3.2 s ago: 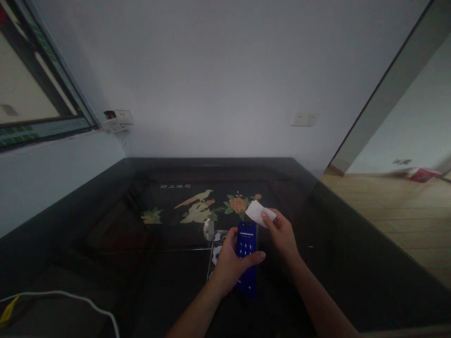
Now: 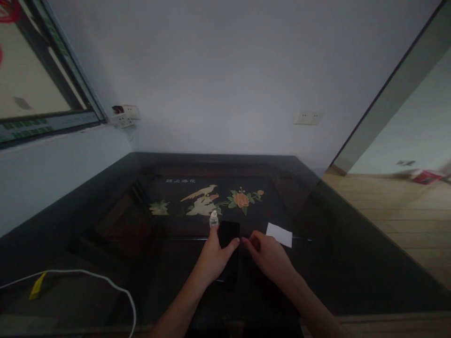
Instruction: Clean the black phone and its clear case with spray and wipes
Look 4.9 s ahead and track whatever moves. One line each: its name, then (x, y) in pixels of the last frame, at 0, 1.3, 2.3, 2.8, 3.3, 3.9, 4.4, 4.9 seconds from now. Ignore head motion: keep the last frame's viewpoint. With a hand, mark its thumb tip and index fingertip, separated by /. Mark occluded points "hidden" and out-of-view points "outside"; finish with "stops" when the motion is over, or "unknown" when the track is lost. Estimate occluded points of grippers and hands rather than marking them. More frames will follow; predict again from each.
black phone: (228, 252) (237, 245) (240, 242) (242, 242) (243, 242) (244, 248) (243, 248) (246, 239)
clear phone case with black-and-white pattern: hidden (249, 238) (247, 237) (245, 239) (245, 241) (244, 247) (244, 248) (247, 238)
left hand: (237, 237)/(228, 227) (241, 229)/(236, 223) (245, 236)/(234, 219) (240, 232)/(236, 217) (234, 227)/(234, 218) (236, 224)/(234, 233) (234, 225)/(233, 233) (241, 232)/(242, 246)
right hand: (247, 239)/(252, 247) (247, 228)/(250, 231) (248, 230)/(244, 232) (248, 231)/(243, 232) (249, 230)/(243, 232) (249, 235)/(243, 236) (248, 235)/(243, 236) (251, 227)/(247, 231)

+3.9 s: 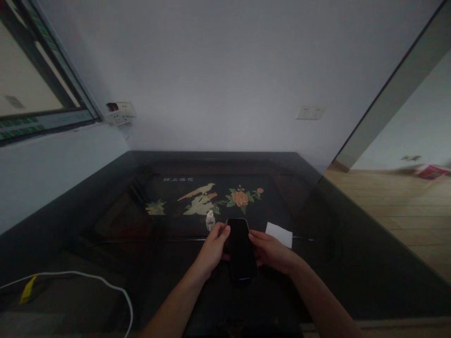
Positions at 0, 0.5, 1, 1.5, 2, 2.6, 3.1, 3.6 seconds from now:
black phone: (241, 250) (240, 250) (244, 240) (243, 240) (244, 240) (240, 238) stops
clear phone case with black-and-white pattern: (241, 250) (240, 250) (244, 240) (243, 240) (244, 240) (240, 238) stops
left hand: (233, 225)/(231, 233) (231, 226)/(230, 234) (238, 233)/(240, 247) (242, 265)/(235, 259) (243, 261)/(234, 257) (250, 268)/(243, 244) (253, 269)/(244, 237) (255, 266)/(242, 238)
right hand: (246, 235)/(241, 237) (246, 236)/(241, 237) (249, 227)/(245, 232) (249, 227)/(244, 233) (248, 226)/(245, 233) (247, 228)/(243, 234) (245, 229)/(240, 231) (244, 231)/(239, 232)

